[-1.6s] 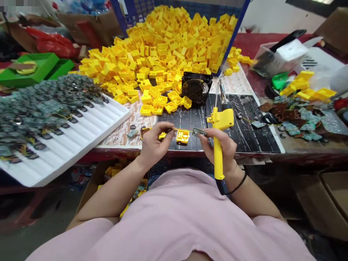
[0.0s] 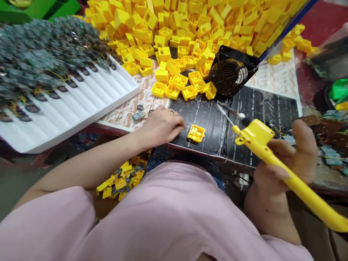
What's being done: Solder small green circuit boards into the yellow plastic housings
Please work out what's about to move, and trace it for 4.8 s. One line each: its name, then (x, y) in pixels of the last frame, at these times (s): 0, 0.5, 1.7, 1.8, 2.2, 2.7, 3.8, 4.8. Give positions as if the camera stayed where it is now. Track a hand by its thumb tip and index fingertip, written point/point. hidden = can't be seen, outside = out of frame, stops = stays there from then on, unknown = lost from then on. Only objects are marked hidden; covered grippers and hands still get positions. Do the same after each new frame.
yellow soldering gun: hidden (257, 153) (235, 158) (250, 157) (247, 153) (245, 152) (256, 148) (261, 137)
left hand: (179, 125)/(178, 129) (188, 125)/(185, 129) (186, 131)/(181, 135) (186, 131)/(181, 135) (187, 132)/(181, 135) (189, 125)/(187, 129) (191, 126)/(195, 119) (146, 120)/(146, 115)

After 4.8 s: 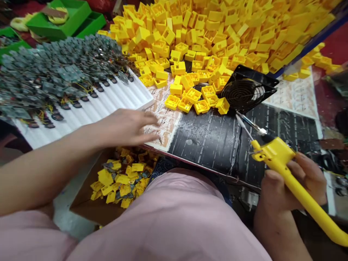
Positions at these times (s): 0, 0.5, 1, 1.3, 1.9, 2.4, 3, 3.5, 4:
yellow soldering gun: (283, 168) (278, 165) (225, 109) (233, 144) (216, 137) (207, 115) (218, 116) (221, 117) (215, 120)
yellow plastic housing: hidden hidden (201, 140) (198, 141) (199, 141) (194, 144) stops
yellow plastic housing: hidden (206, 115) (198, 122) (197, 124) (197, 124) (195, 125) (209, 126) (212, 125) hidden
yellow plastic housing: hidden hidden hidden (180, 128) (184, 135) (180, 142) stops
yellow plastic housing: (222, 106) (222, 106) (220, 128) (218, 143) (213, 147) (210, 149) stops
yellow plastic housing: hidden hidden (173, 120) (166, 122) (151, 126) (156, 132) (163, 137) stops
yellow plastic housing: (184, 105) (184, 105) (184, 105) (184, 105) (184, 105) (184, 105) (189, 104) (195, 125) (200, 125)
yellow plastic housing: (172, 102) (172, 102) (172, 102) (172, 102) (172, 102) (172, 102) (170, 103) (168, 104) (173, 112)
left hand: (160, 136)/(159, 128) (207, 130)/(209, 125) (194, 140)/(202, 135) (182, 140)/(189, 121) (182, 143)/(183, 126) (155, 137)/(161, 126) (185, 110)/(184, 100) (193, 126)/(191, 120) (171, 117)/(180, 109)
right hand: (263, 173)/(302, 160) (253, 162)/(260, 149) (221, 116)/(216, 117) (215, 153)/(213, 146) (198, 149)/(202, 137) (197, 131)/(197, 119) (207, 131)/(206, 120) (210, 130)/(208, 119) (202, 132)/(200, 121)

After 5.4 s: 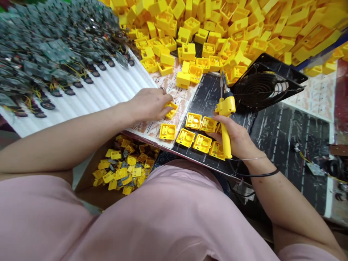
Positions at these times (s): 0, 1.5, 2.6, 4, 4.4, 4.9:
yellow soldering gun: (225, 120) (244, 147) (281, 160) (228, 142) (220, 142) (227, 146)
yellow plastic housing: (171, 109) (184, 121) stops
left hand: (171, 109)/(168, 104) (159, 66)/(157, 67) (172, 121)/(174, 118) (175, 115)/(173, 116) (175, 114)/(172, 116) (174, 120)/(173, 123)
right hand: (210, 133)/(209, 120) (217, 139)/(214, 132) (263, 174)/(319, 131) (212, 138)/(221, 144) (209, 137)/(216, 145) (212, 144)/(224, 149)

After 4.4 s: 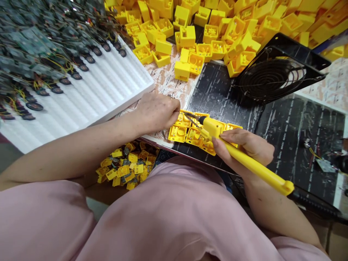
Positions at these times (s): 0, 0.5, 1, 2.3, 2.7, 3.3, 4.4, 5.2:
yellow soldering gun: (225, 143) (232, 147) (218, 148) (237, 145) (239, 141) (244, 132) (254, 148) (230, 158)
small green circuit board: hidden hidden hidden hidden hidden (202, 125) (219, 143) hidden
left hand: (175, 111)/(171, 113) (174, 117)/(173, 121) (175, 116)/(171, 118) (140, 39)/(133, 45) (129, 15)/(128, 35) (213, 102)/(200, 113) (230, 139)/(224, 136) (167, 126)/(168, 126)
right hand: (212, 137)/(220, 146) (216, 145)/(229, 150) (204, 149)/(216, 153) (228, 139)/(239, 129) unknown

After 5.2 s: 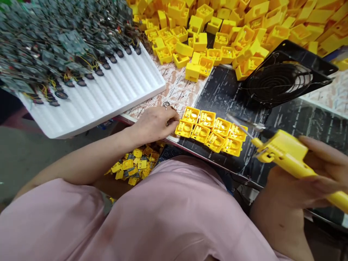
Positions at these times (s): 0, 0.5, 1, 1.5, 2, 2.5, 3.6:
yellow soldering gun: (234, 151) (223, 156) (227, 157) (219, 154) (218, 153) (228, 153) (223, 161)
left hand: (174, 121)/(175, 122) (177, 120)/(172, 122) (179, 119)/(171, 123) (177, 120)/(170, 125) (177, 119)/(169, 124) (177, 119)/(169, 125) (178, 124)/(171, 130)

